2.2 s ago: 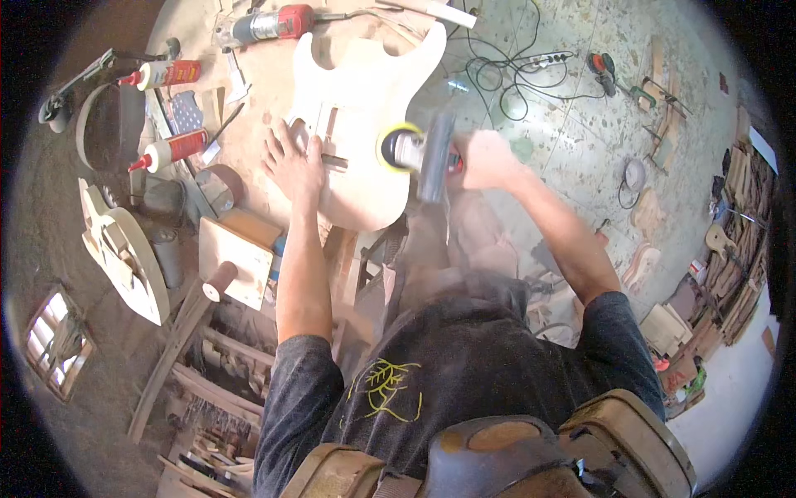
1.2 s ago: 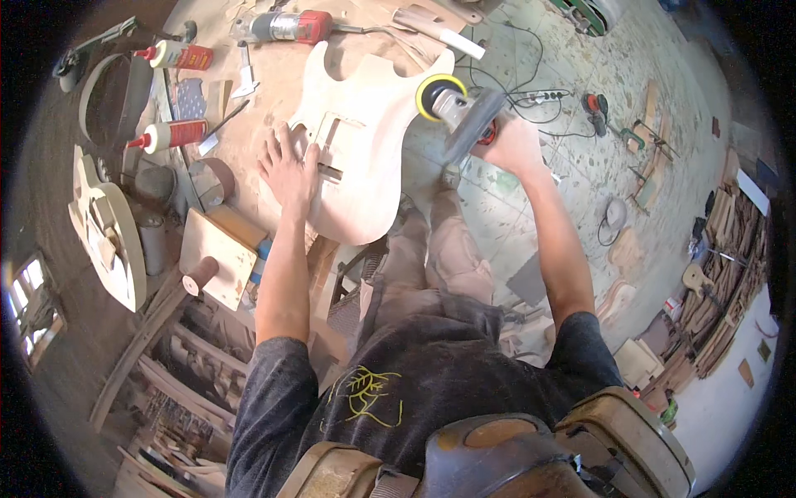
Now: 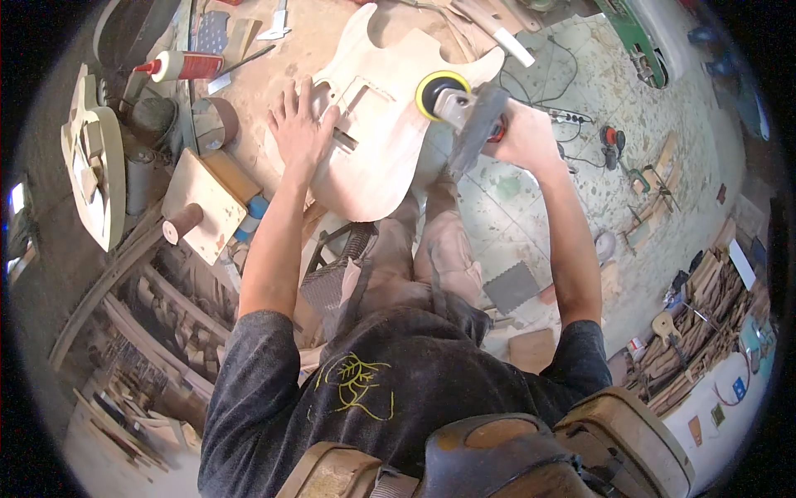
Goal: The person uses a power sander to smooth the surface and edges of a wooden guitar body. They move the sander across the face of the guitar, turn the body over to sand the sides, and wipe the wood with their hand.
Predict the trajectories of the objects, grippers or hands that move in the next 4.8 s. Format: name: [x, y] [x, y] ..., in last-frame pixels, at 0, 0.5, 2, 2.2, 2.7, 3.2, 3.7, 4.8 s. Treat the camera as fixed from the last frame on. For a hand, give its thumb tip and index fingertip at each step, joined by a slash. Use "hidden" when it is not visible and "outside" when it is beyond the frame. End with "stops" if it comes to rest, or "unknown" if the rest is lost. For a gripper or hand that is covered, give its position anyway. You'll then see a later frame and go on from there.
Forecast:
red power sander with yellow pad: [469, 117] [457, 130] [443, 173] [447, 163] [439, 171] [437, 236] [431, 211] [442, 151]
right hand: [486, 144]/[493, 119] [475, 151]/[478, 123] [467, 184]/[465, 156] [468, 182]/[463, 153] [464, 186]/[461, 158] [448, 261]/[458, 233] [448, 233]/[455, 209] [439, 183]/[459, 160]

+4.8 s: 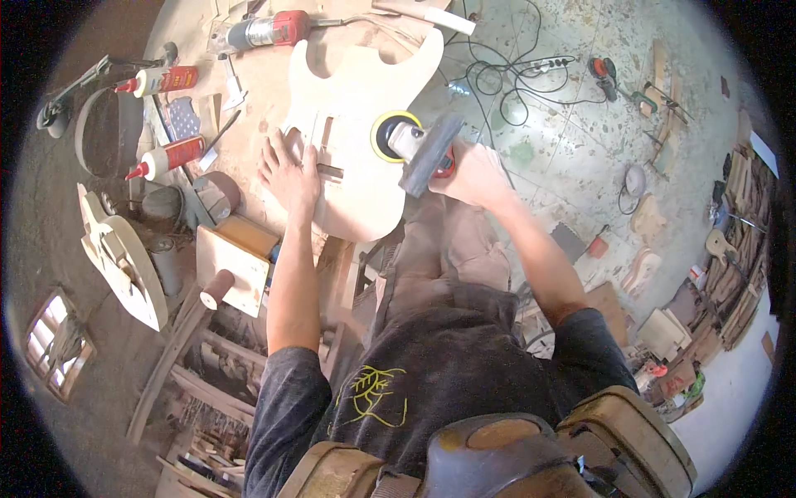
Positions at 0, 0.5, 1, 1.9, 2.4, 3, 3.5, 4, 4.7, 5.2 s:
red power sander with yellow pad: [425, 151] [481, 98] [469, 95] [430, 139] [431, 167] [427, 176] [434, 163] [449, 233] [422, 165] [438, 118]
right hand: [433, 182]/[446, 152] [464, 115]/[491, 107] [468, 128]/[489, 107] [456, 148]/[453, 124] [457, 171]/[447, 147] [450, 173]/[447, 150] [457, 176]/[454, 151] [472, 248]/[472, 221] [439, 185]/[448, 157] [433, 149]/[455, 126]

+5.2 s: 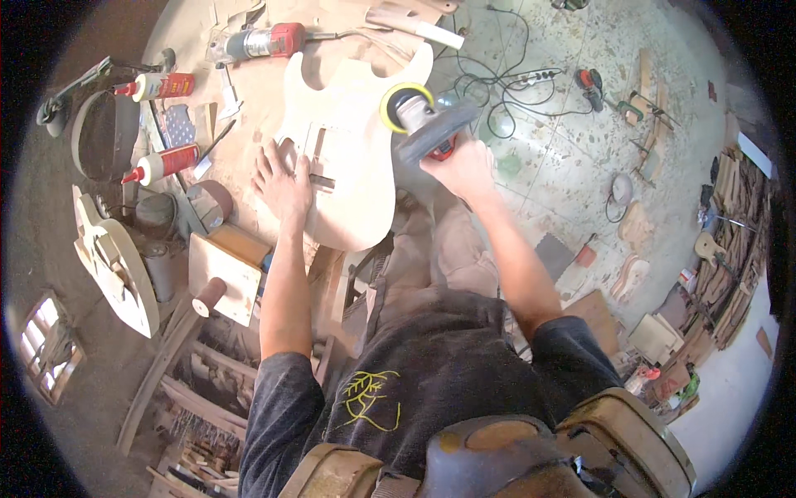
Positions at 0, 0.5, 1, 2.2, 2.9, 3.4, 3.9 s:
wooden guitar body: [343, 149] [342, 148] [327, 142] [256, 138] [284, 107] [266, 125] [246, 127]
red power sander with yellow pad: [428, 129] [533, 179] [559, 218] [566, 159] [561, 152] [558, 143] [531, 144]
left hand: [304, 158]/[270, 141] [317, 165]/[283, 143] [357, 221]/[356, 186] [242, 200]/[213, 177] [279, 128]/[274, 129] [265, 144]/[252, 151] [214, 191]/[189, 185]
right hand: [423, 160]/[445, 137] [513, 189]/[527, 177] [543, 223]/[552, 210] [557, 164]/[557, 150] [556, 154]/[553, 143] [551, 153]/[549, 141] [530, 152]/[523, 137]

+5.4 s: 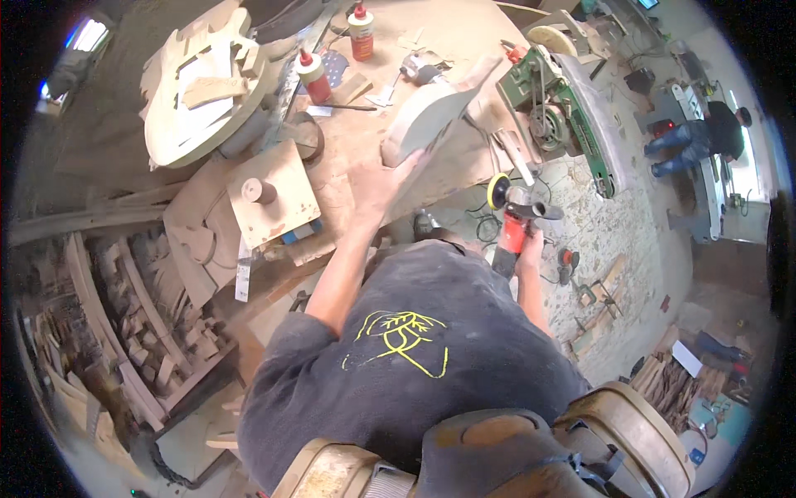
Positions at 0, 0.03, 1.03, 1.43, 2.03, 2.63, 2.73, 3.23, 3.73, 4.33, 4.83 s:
wooden guitar body: [429, 115] [432, 113] [362, 222] [366, 246] [366, 251] [381, 252] [382, 252] [374, 259] [443, 237] [410, 221] [400, 215]
red power sander with yellow pad: [515, 222] [514, 221] [479, 146] [427, 112] [407, 115] [421, 116] [426, 116] [433, 122] stops
left hand: [418, 156]/[386, 137] [418, 154]/[386, 136] [303, 274]/[293, 265] [319, 334]/[305, 318] [328, 344]/[317, 327] [327, 336]/[312, 322] [325, 334]/[311, 320] [293, 304]/[296, 282] [334, 221]/[357, 208] [326, 203]/[349, 178] [379, 232]/[396, 228]
right hand: [533, 222]/[521, 214] [531, 219]/[519, 213] [473, 153]/[464, 142] [410, 126]/[415, 116] [394, 128]/[404, 118] [411, 132]/[423, 115] [416, 136]/[430, 113] [433, 170]/[415, 178] [530, 223]/[519, 216] [470, 261]/[462, 246] [467, 276]/[466, 256]

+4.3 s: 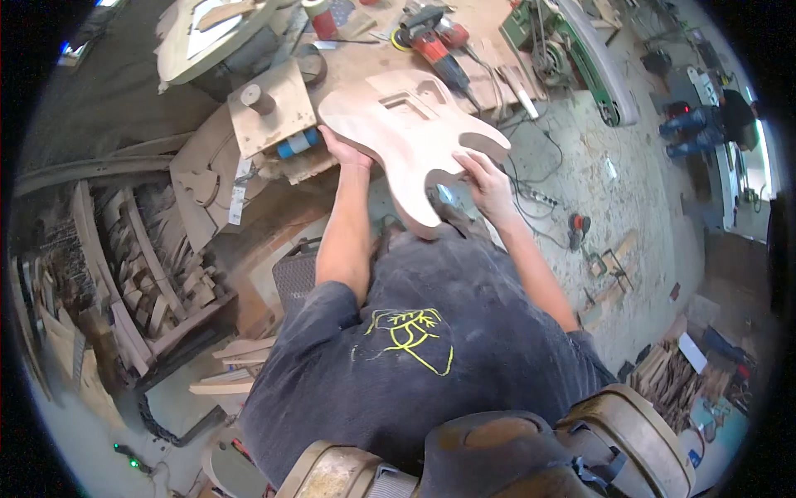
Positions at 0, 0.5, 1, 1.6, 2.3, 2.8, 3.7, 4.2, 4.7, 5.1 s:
wooden guitar body: [408, 134] [400, 135] [391, 132] [400, 124] [415, 101] [415, 101] [415, 101] [411, 115] stops
red power sander with yellow pad: [430, 46] [430, 46] [430, 46] [452, 41] [534, 129] [527, 163] [531, 171] [477, 160] [468, 159] [470, 146]
left hand: [326, 120]/[352, 100] [377, 151]/[396, 152] [374, 157]/[378, 163] [375, 142]/[371, 163] [455, 167]/[453, 164] [523, 237]/[513, 194] [445, 143]/[440, 140] [385, 105]/[361, 77] stops
right hand: [468, 177]/[460, 157] [465, 192]/[465, 171] [459, 84]/[472, 76] [442, 67]/[454, 58] [557, 129]/[525, 120] [548, 164]/[520, 149] [514, 189]/[523, 179] [472, 193]/[484, 178] [471, 191]/[478, 170] [474, 178]/[481, 157]

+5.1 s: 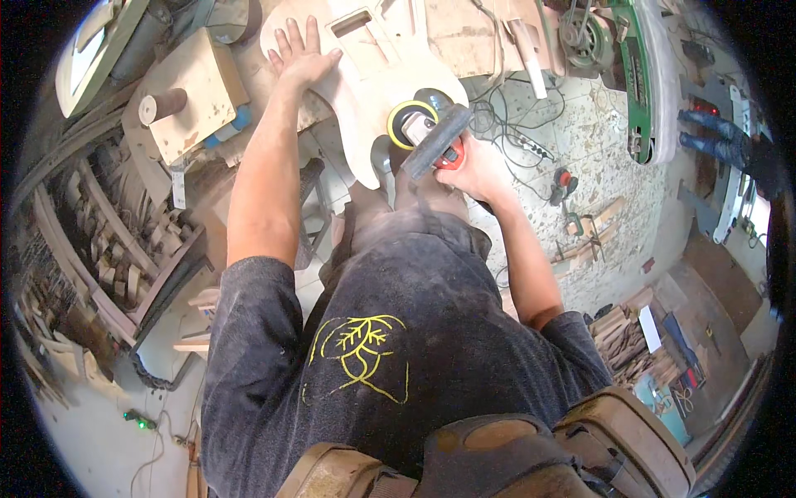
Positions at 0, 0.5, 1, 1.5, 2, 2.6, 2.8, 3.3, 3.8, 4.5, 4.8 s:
red power sander with yellow pad: [437, 144] [444, 135] [436, 137] [431, 150] [426, 150] [425, 157] [430, 157] [421, 159] [421, 156] [428, 150] [431, 148]
right hand: [440, 170]/[456, 135] [450, 163]/[463, 129] [442, 168]/[456, 130] [439, 172]/[449, 138] [432, 178]/[443, 140] [428, 186]/[443, 147] [432, 186]/[448, 150] [427, 188]/[442, 152] [428, 184]/[443, 150] [440, 173]/[450, 138] [448, 171]/[456, 140]

